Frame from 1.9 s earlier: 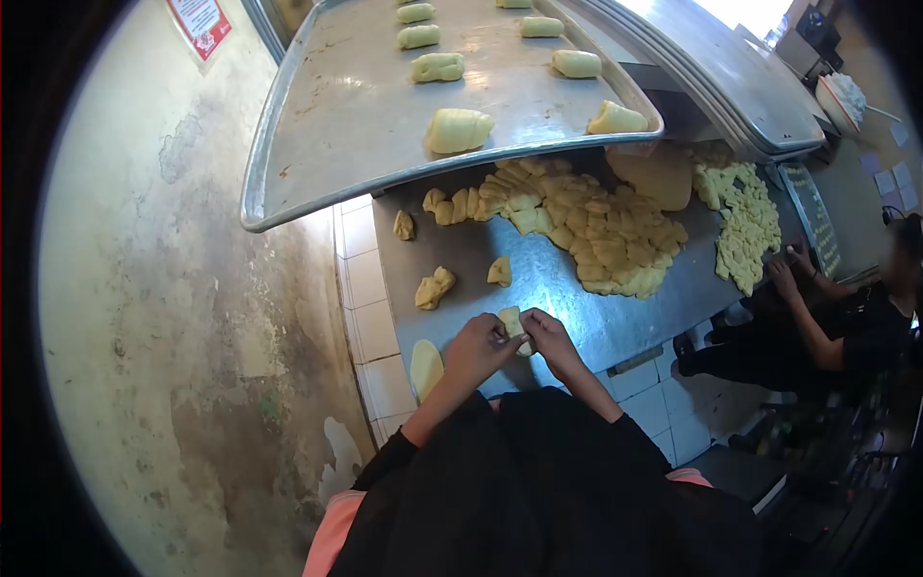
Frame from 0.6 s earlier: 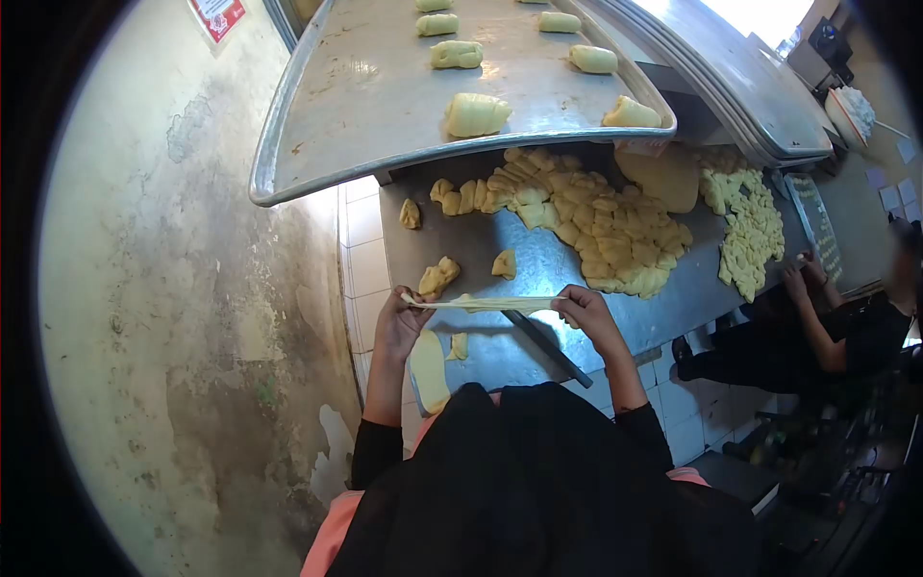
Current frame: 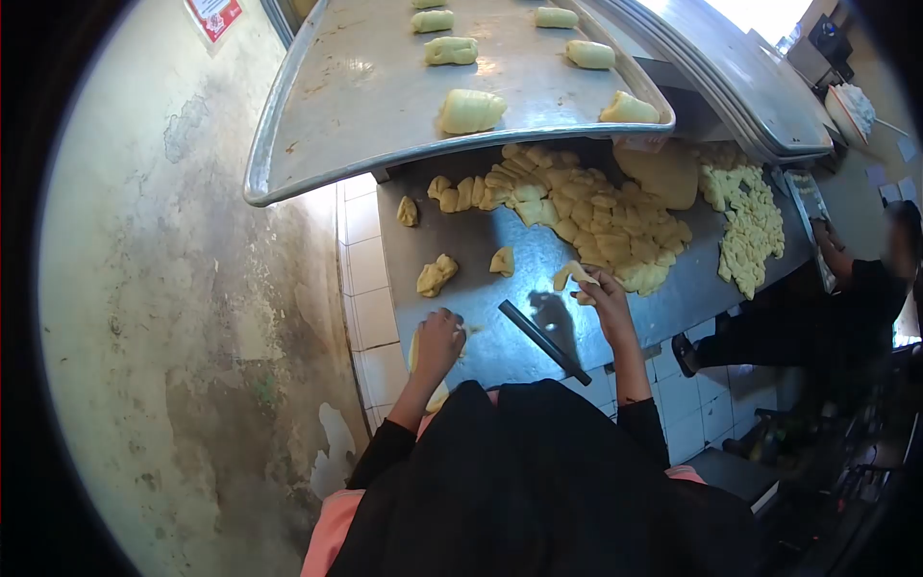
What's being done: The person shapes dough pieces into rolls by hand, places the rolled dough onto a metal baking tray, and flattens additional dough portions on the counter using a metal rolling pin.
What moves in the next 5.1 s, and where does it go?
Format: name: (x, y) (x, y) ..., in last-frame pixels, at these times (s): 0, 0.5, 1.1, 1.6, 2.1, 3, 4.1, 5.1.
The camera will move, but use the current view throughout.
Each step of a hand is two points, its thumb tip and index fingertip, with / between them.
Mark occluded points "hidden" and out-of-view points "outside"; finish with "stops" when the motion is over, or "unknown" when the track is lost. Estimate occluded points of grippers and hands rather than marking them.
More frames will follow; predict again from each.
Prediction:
small dough lump: (577, 277) (557, 294) (534, 299) (567, 286) (576, 285) stops
pale dough portion: (436, 274) (436, 274) (436, 274) (436, 274) (436, 275) (480, 312) (449, 273) (445, 274)
small dough scrap: hidden hidden hidden hidden hidden (507, 312) (541, 258) (551, 264)
left hand: (456, 329)/(457, 321) (465, 350)/(463, 330) (497, 318)/(497, 300) (461, 294)/(458, 275) (435, 263)/(436, 261) (484, 329)/(481, 305) (448, 282)/(441, 255) (498, 350)/(491, 320)
right hand: (582, 282)/(583, 286) (564, 285)/(564, 278) (543, 299)/(543, 290) (553, 285)/(568, 270) (522, 296)/(538, 271) (503, 319)/(500, 310) (547, 305)/(552, 266) (539, 363)/(552, 352)

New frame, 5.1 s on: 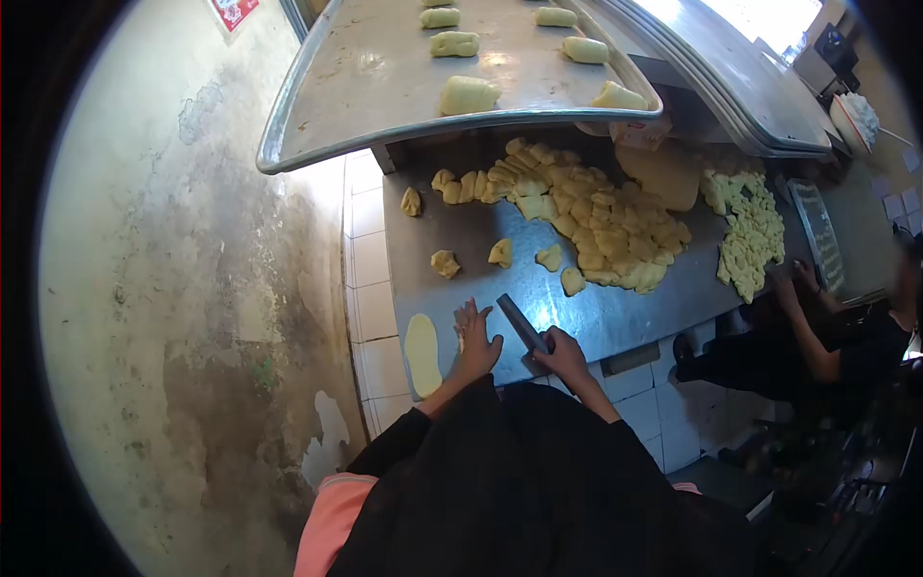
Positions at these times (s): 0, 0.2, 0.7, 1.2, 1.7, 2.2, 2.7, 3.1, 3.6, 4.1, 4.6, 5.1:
metal rolling pin: (529, 333) (531, 332) (524, 345) (506, 350) (470, 361) (464, 373) (460, 376) (450, 334) (445, 305) (459, 290) (509, 322) (568, 351)
pale dough portion: (446, 263) (446, 263) (446, 263) (446, 263) (446, 263) (446, 263) (446, 263) (446, 263) (446, 263) (446, 263) (461, 284) (491, 350)
left hand: (493, 339)/(487, 308) (475, 338)/(479, 309) (480, 333)/(488, 313) (490, 367)/(483, 335) (415, 348)/(403, 322) (436, 370)/(424, 343) (435, 389)/(423, 364) (434, 317)/(414, 288) (431, 284)/(417, 258) (444, 274)/(439, 250) (462, 291)/(465, 279) (487, 355)/(496, 347)
right hand: (533, 353)/(546, 343) (540, 352)/(549, 345) (535, 365)/(545, 356) (518, 368)/(526, 359) (495, 351)/(506, 362) (475, 371)/(476, 348) (485, 383)/(487, 357) (463, 312)/(471, 280) (465, 289)/(468, 267) (471, 303)/(472, 290) (532, 344)/(541, 333) (574, 376)/(585, 371)

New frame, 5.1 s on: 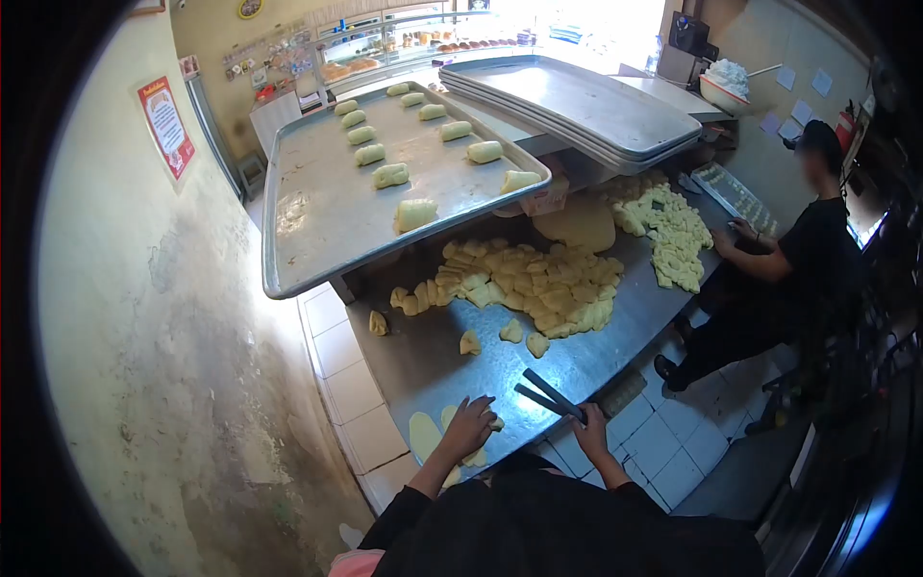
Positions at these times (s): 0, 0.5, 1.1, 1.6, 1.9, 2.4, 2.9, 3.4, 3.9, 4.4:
metal rolling pin: (557, 398) (545, 388) (482, 428) (500, 448) (492, 426) (468, 391) (489, 373) (575, 344) (537, 365) (515, 413)
pale dough portion: (469, 343) (469, 343) (469, 343) (469, 343) (469, 343) (469, 343) (469, 343) (472, 343) (514, 408) (511, 410)
left hand: (489, 427)/(494, 418) (503, 455)/(506, 430) (453, 425)/(434, 407) (472, 466)/(469, 449) (470, 435)/(454, 417) (446, 376)/(428, 358) (450, 358)/(438, 341) (482, 355)/(477, 336) (525, 420)/(510, 394) (487, 405)/(470, 386)
right hand: (571, 418)/(578, 409) (555, 413)/(562, 406) (494, 409)/(504, 410) (527, 447)/(519, 432) (508, 419)/(503, 395) (478, 369)/(473, 352) (513, 376)/(511, 367) (596, 366)/(599, 359) (562, 377)/(565, 377) (530, 393)/(533, 388)

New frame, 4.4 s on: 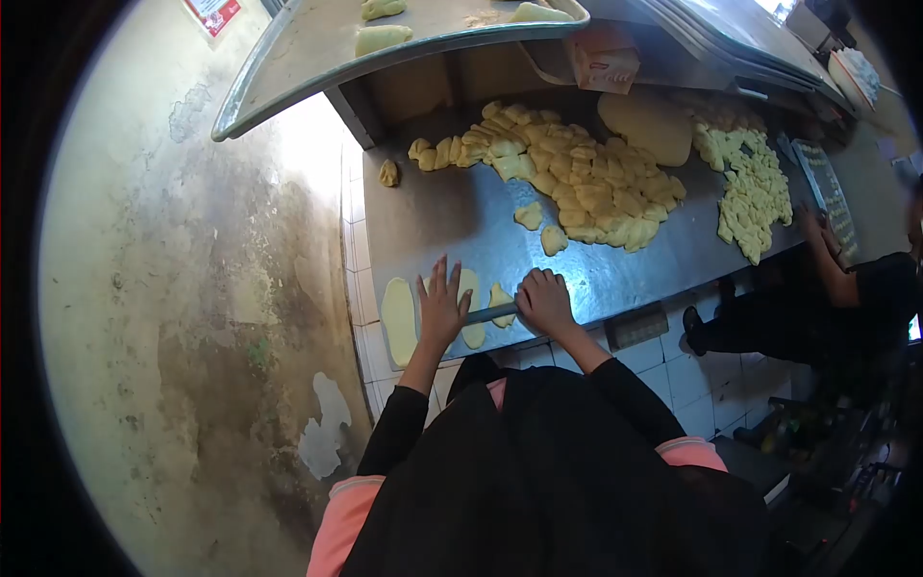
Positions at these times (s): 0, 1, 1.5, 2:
metal rolling pin: (496, 312) (490, 283) (476, 241) (469, 257)
left hand: (467, 292)/(455, 264) (464, 274)/(454, 248) (458, 205)/(447, 182) (448, 254)/(445, 227)
right hand: (521, 294)/(527, 289) (504, 266)/(505, 236) (491, 207)/(498, 194) (481, 264)/(494, 253)

